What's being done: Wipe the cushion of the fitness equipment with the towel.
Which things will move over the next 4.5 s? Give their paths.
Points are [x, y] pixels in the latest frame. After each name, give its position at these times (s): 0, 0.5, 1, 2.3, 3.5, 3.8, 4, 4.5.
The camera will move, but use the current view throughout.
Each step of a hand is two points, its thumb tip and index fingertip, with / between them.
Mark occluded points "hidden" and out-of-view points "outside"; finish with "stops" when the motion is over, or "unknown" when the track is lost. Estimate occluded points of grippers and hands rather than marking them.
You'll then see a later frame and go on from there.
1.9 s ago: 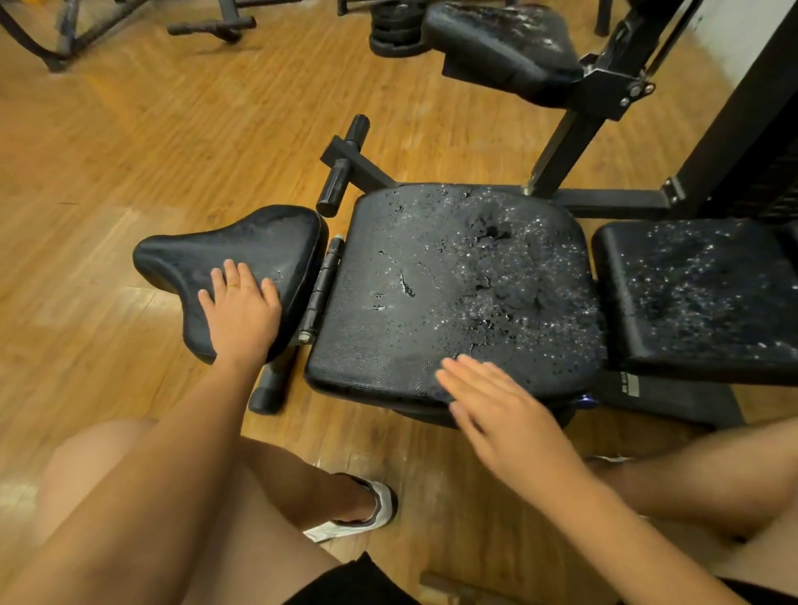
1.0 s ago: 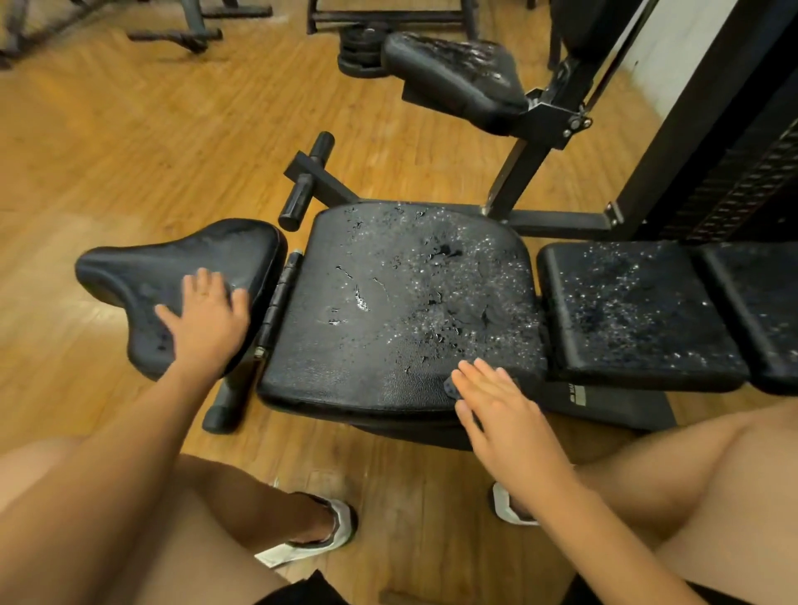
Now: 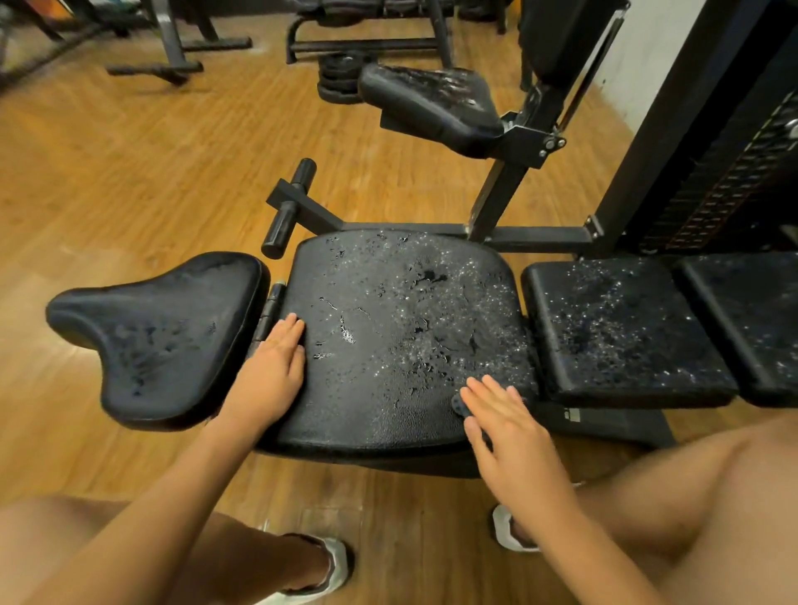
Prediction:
small dark gray towel with purple patch: [463, 404] [460, 417] hidden [499, 328] [495, 312] [505, 366] [501, 350] [493, 303]
left hand: [300, 346]/[299, 318] [299, 347]/[298, 318] [299, 346]/[298, 318] [243, 333]/[244, 303] stops
right hand: [469, 417]/[462, 391] [469, 429]/[456, 400] [509, 373]/[508, 346] [504, 340]/[503, 314] [506, 324]/[493, 298] [514, 377]/[503, 344] [509, 364]/[501, 333] [499, 312]/[496, 291]

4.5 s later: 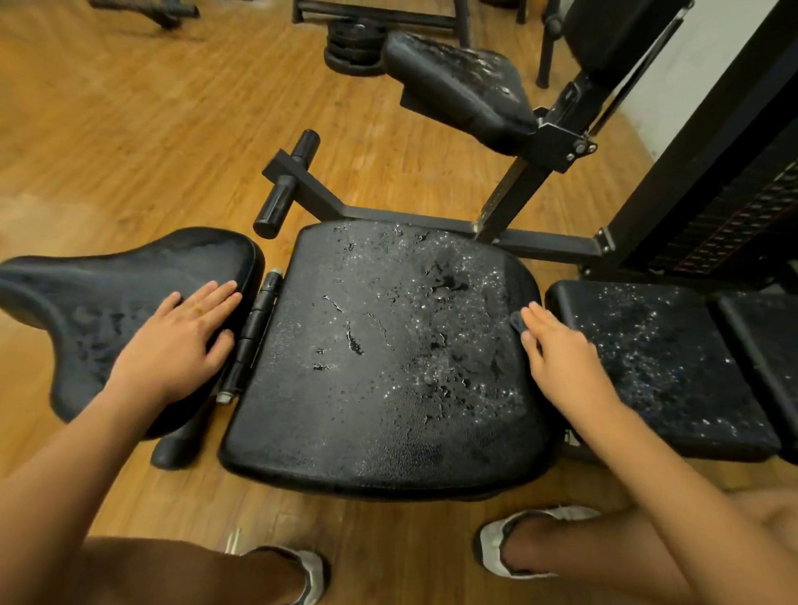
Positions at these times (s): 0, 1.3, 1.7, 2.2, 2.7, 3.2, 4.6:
small dark gray towel with purple patch: [520, 322] [428, 234] [447, 233] [308, 231] [425, 231] [503, 254] [513, 272]
right hand: [527, 334]/[523, 309] [436, 238]/[419, 224] [456, 240]/[437, 224] [320, 227]/[300, 225] [437, 236]/[415, 225] [511, 261]/[492, 242] [516, 283]/[516, 259]

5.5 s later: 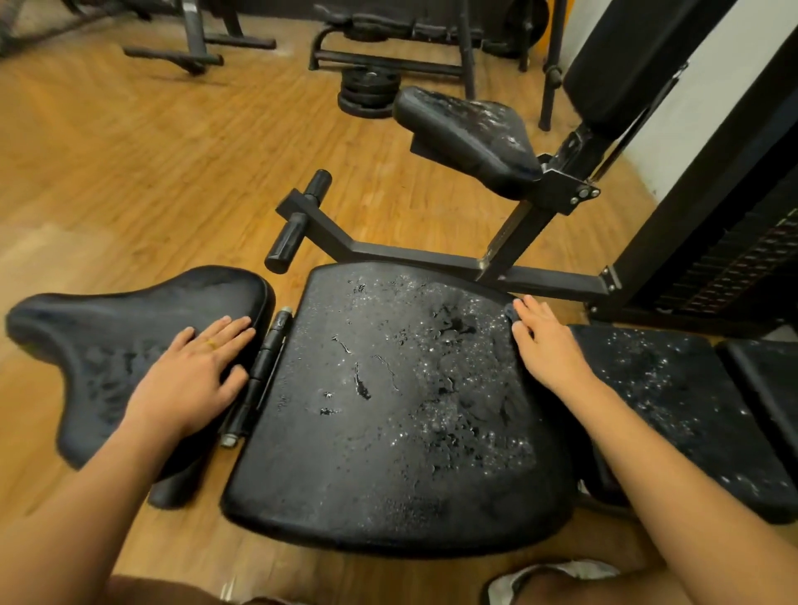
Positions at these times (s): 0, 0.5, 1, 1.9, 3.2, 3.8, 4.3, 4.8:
small dark gray towel with purple patch: [515, 314] [519, 325] [523, 368] [529, 459] [513, 396] [524, 449] [526, 481] [507, 317]
left hand: [242, 363]/[249, 331] [245, 360]/[242, 321] [246, 358]/[241, 319] [244, 361]/[229, 329] stops
right hand: [517, 321]/[517, 299] [521, 334]/[522, 310] [526, 379]/[528, 351] [533, 479]/[527, 436] [516, 407]/[516, 372] [528, 463]/[522, 422] [529, 505]/[518, 458] [512, 324]/[510, 299]

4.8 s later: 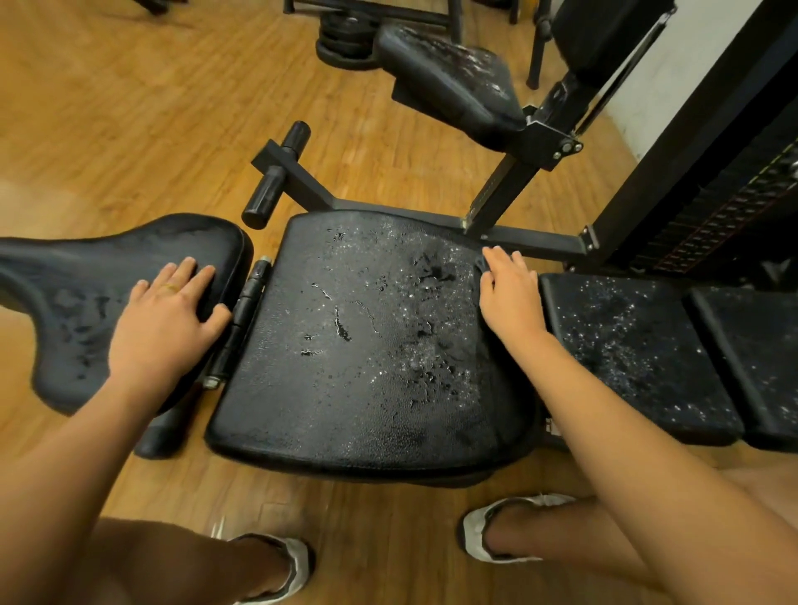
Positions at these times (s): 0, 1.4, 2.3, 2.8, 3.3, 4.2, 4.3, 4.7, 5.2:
small dark gray towel with purple patch: [485, 266] [481, 297] [489, 370] [497, 416] [482, 257] [494, 327] [494, 366] [495, 366] [486, 318]
right hand: [489, 272]/[488, 248] [482, 302]/[473, 282] [483, 380]/[470, 355] [490, 437]/[471, 408] [469, 256]/[461, 238] [474, 334]/[464, 307] [476, 379]/[463, 348] [477, 380]/[465, 349] [466, 323]/[458, 296]

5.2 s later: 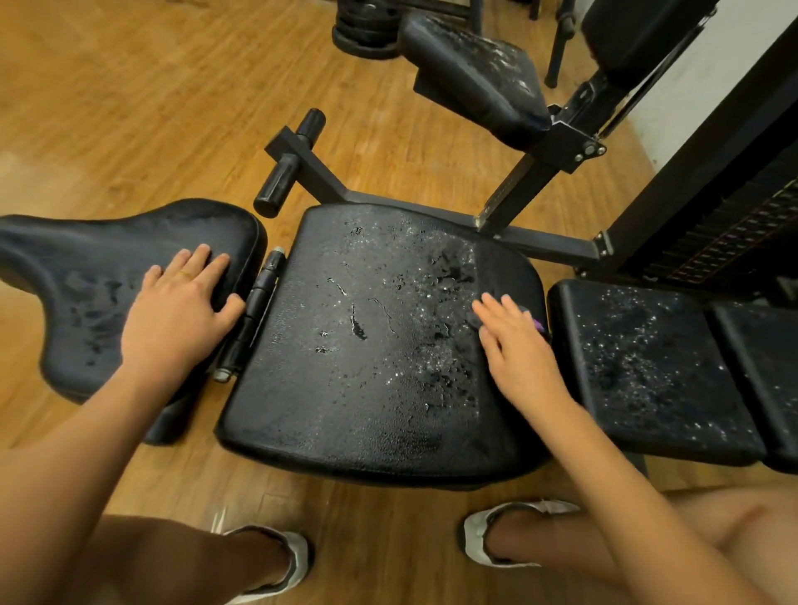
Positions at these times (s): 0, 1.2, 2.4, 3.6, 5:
small dark gray towel with purple patch: [505, 323] [501, 323] [473, 418] [312, 386] [488, 415]
right hand: [484, 327]/[477, 299] [485, 329]/[476, 302] [464, 437]/[446, 405] [285, 411]/[268, 395] [469, 439]/[461, 392]

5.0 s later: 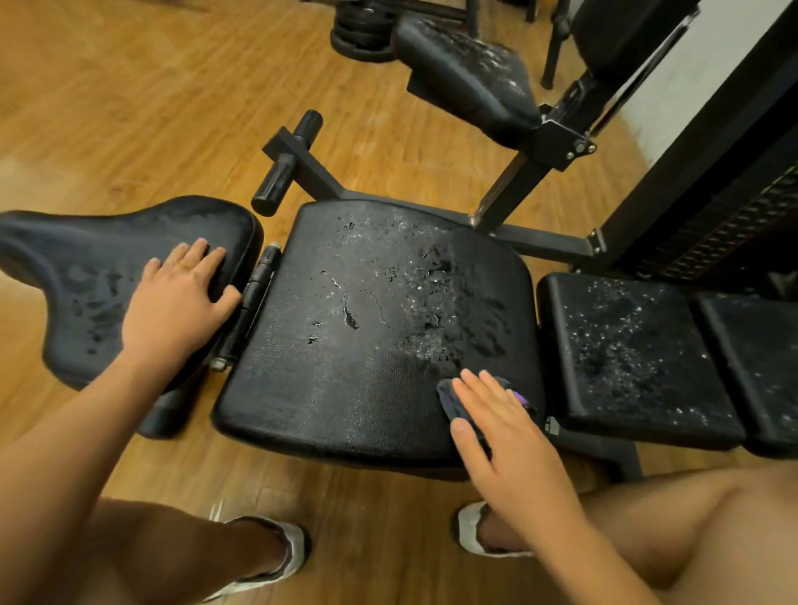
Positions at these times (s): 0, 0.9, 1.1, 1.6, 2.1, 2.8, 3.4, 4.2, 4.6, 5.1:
small dark gray towel with purple patch: [474, 399] [486, 316] [484, 352] [482, 295] [476, 252] [470, 246] [467, 314] [365, 355] [390, 357] [346, 342]
right hand: [455, 421]/[449, 379] [467, 316]/[459, 296] [462, 362]/[455, 337] [462, 298]/[457, 276] [459, 254]/[455, 231] [453, 249]/[452, 226] [448, 320]/[439, 292] [349, 375]/[331, 346] [366, 376]/[348, 349] [325, 361]/[304, 335]

